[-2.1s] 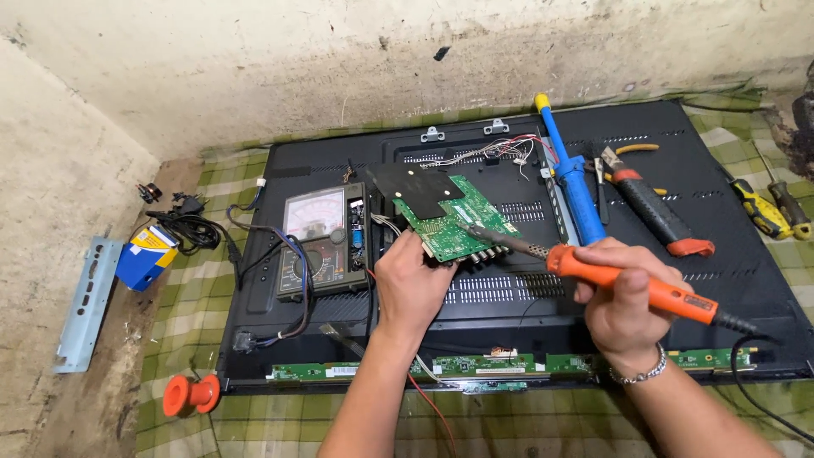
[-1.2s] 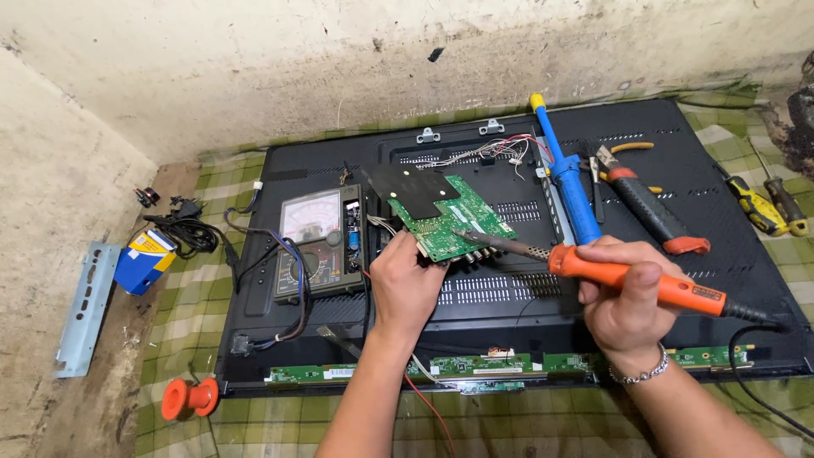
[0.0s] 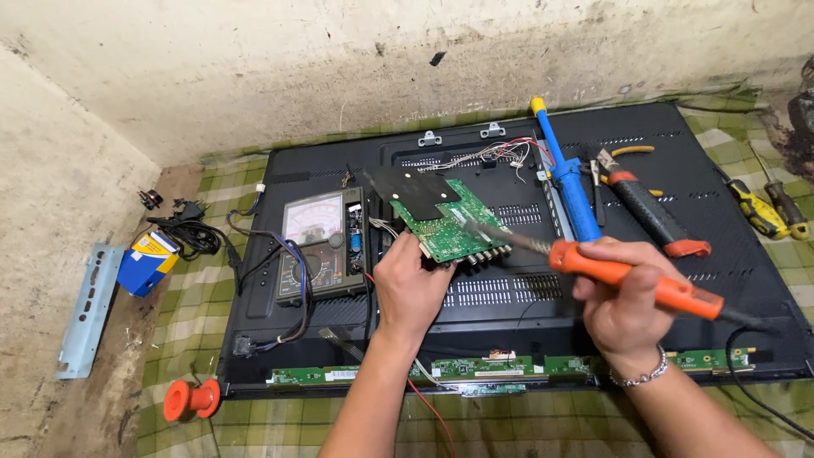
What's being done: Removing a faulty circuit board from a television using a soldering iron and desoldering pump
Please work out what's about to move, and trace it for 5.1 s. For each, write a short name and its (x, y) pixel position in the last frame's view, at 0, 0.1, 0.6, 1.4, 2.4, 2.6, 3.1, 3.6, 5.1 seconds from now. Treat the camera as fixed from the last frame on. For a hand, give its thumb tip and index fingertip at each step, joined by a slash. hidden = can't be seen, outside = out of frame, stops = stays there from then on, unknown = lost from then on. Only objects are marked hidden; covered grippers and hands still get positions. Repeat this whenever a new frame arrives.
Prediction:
green circuit board with black heatsink: (441, 216) (442, 219) (455, 227) (456, 229) (454, 222) (433, 214) stops
orange soldering iron: (589, 263) (563, 241) (530, 242) (528, 242) (581, 235) (571, 234) (574, 243) (569, 248) (553, 287)
left hand: (451, 253)/(442, 231) (457, 250)/(445, 243) (465, 249)/(454, 258) (458, 258)/(451, 258) (424, 250)/(431, 230) (416, 241)/(416, 224) (421, 252)/(424, 237) (418, 254)/(420, 228) (419, 249)/(418, 233)
right hand: (644, 274)/(592, 254) (563, 276)/(556, 242) (511, 264)/(511, 247) (506, 267)/(507, 248) (631, 228)/(591, 219) (620, 229)/(582, 217) (617, 239)/(581, 227) (609, 241)/(573, 231) (573, 295)/(548, 276)

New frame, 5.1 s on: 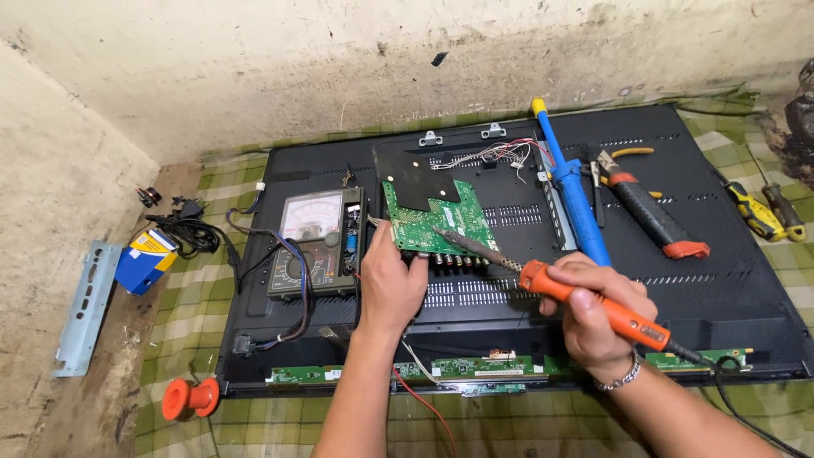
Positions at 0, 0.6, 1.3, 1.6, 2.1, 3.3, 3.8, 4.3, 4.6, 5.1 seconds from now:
green circuit board with black heatsink: (432, 209) (436, 213) (437, 213) (436, 212) (436, 212) (430, 205) (429, 203) (428, 206) (441, 229) (445, 231)
orange soldering iron: (553, 286) (548, 305) (551, 303) (551, 302) (544, 305) (547, 301) (543, 297) (548, 290) (526, 241) (534, 239)
left hand: (419, 248)/(419, 232) (426, 253)/(426, 231) (427, 255)/(426, 230) (426, 255)/(425, 232) (428, 255)/(425, 231) (421, 255)/(419, 234) (424, 249)/(419, 234) (431, 248)/(420, 232) (443, 245)/(427, 253) (449, 245)/(442, 244)
right hand: (573, 294)/(549, 275) (560, 319)/(549, 299) (564, 316)/(551, 292) (564, 315)/(552, 293) (556, 315)/(542, 295) (560, 314)/(548, 290) (555, 309)/(544, 286) (566, 302)/(550, 274) (500, 285)/(511, 249) (509, 263)/(516, 241)

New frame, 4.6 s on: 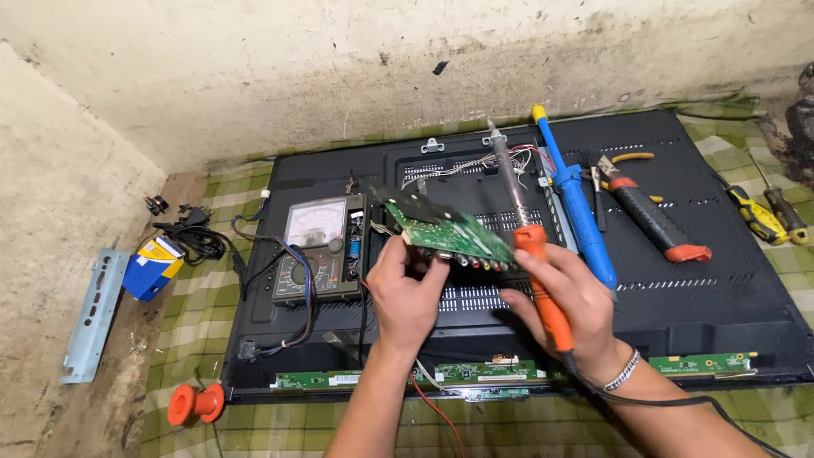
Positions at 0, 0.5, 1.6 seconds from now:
left hand: (449, 249)/(435, 257) (456, 249)/(449, 249) (464, 254)/(461, 259)
right hand: (506, 289)/(517, 253) (515, 268)/(522, 246) (522, 264)/(526, 242)

